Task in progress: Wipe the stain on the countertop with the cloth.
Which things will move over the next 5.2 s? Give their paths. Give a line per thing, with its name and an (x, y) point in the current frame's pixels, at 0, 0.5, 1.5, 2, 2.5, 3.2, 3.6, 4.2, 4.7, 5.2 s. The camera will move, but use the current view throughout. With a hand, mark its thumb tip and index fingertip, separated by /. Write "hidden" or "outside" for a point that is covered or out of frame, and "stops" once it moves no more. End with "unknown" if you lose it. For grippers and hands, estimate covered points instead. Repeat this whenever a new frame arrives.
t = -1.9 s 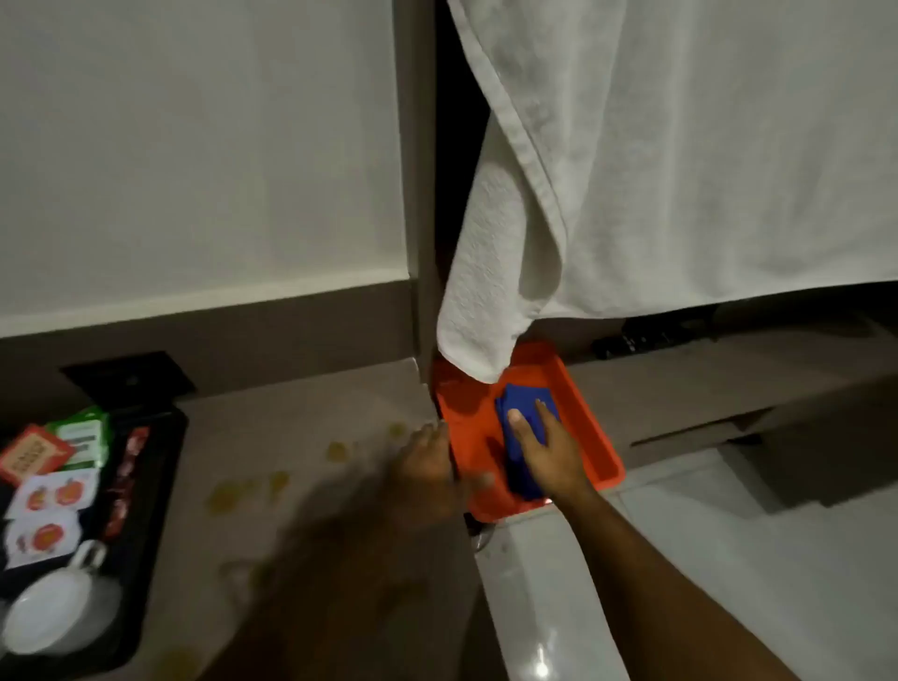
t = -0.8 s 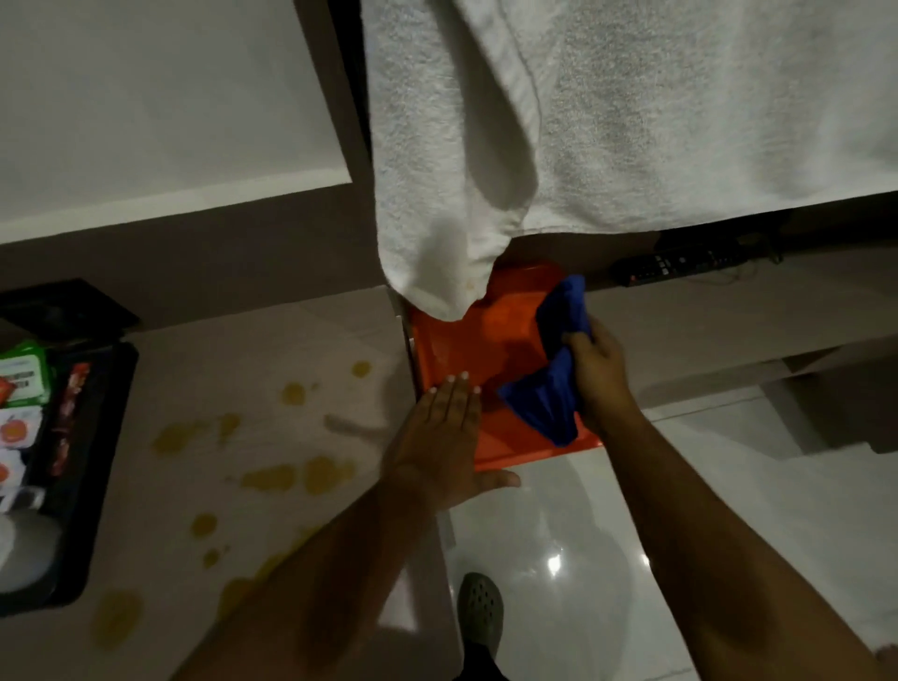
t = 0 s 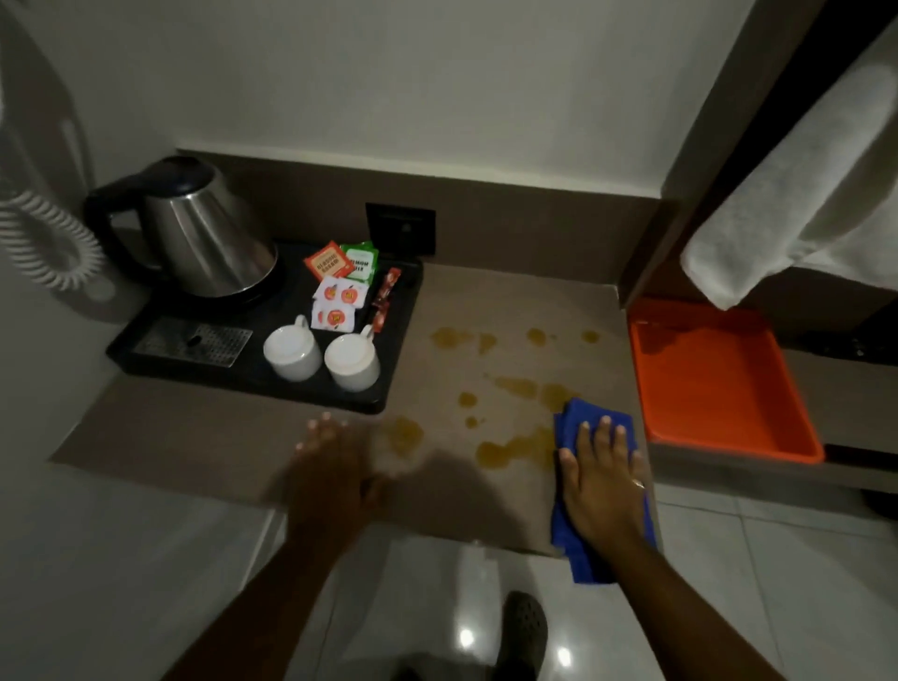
blue cloth: (600, 484) (545, 481) (495, 443) (462, 443) (440, 464) (419, 485) (592, 488) (586, 422) (595, 390) (575, 391)
left hand: (392, 466)/(343, 434) (358, 458)/(309, 432) (359, 457)/(310, 425) (341, 452)/(308, 422) (337, 447)/(307, 420) (337, 448)/(309, 420) (338, 448)/(309, 422) (353, 447)/(308, 415) (364, 434)/(302, 411) (363, 432)/(300, 409)
right hand: (565, 452)/(588, 422) (515, 451)/(528, 415) (463, 420)/(477, 384) (429, 422)/(443, 386) (400, 449)/(409, 410) (379, 494)/(382, 446) (565, 457)/(594, 431) (560, 398)/(591, 375) (572, 371)/(596, 349) (554, 376)/(569, 350)

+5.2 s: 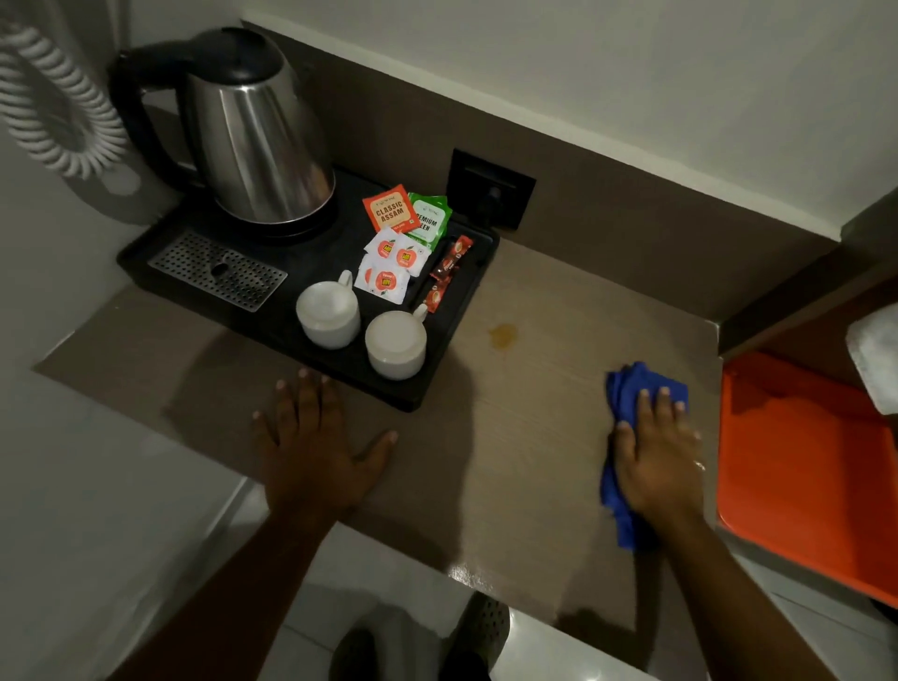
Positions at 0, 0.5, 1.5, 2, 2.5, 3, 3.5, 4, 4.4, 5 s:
blue cloth: (645, 447) (604, 473) (520, 418) (521, 377) (644, 431) (505, 544) (524, 499) (648, 548) (653, 378) (651, 397)
left hand: (390, 432)/(323, 382) (389, 431)/(323, 382) (392, 432)/(325, 380) (392, 430)/(323, 381) (370, 421)/(323, 391) (359, 426)/(320, 388) stops
right hand: (626, 423)/(650, 394) (576, 451)/(587, 411) (489, 429)/(470, 389) (487, 364)/(494, 326) (623, 408)/(648, 382) (474, 550)/(485, 488) (502, 465)/(546, 437) (628, 520)/(654, 482) (630, 357)/(671, 343) (633, 378)/(662, 355)

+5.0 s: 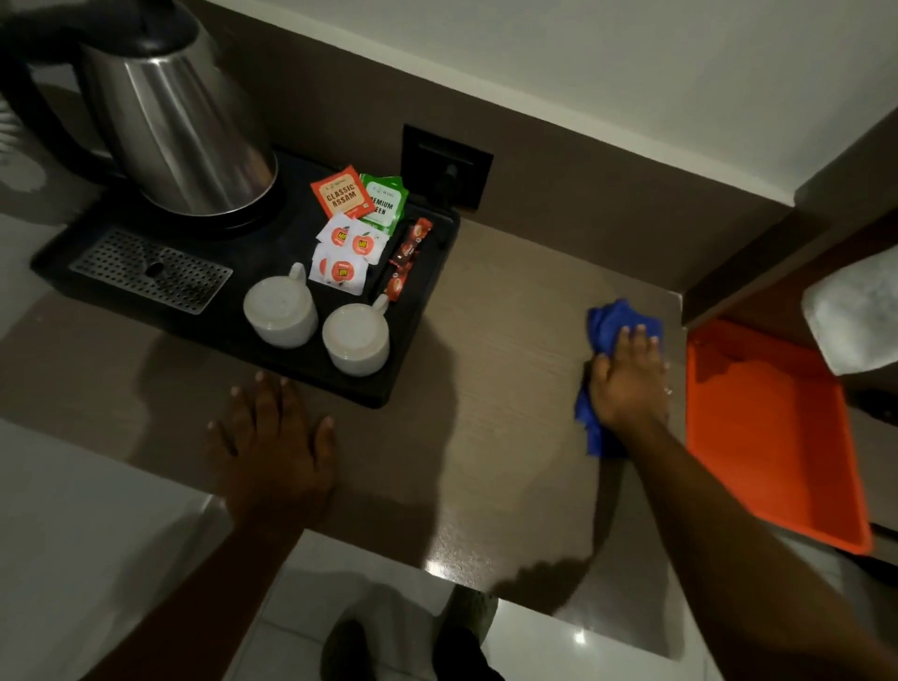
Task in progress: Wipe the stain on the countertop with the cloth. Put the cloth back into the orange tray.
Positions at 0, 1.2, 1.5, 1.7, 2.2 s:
blue cloth: (620, 374) (580, 478) (807, 515) (870, 498) (759, 448)
left hand: (326, 425)/(283, 392) (408, 502)/(393, 452) (684, 480)/(675, 408) (771, 494)/(751, 420) (761, 508)/(723, 420)
right hand: (602, 356)/(629, 330) (602, 449)/(587, 442) (854, 497)/(831, 490) outside/(871, 469) (742, 426)/(762, 408)

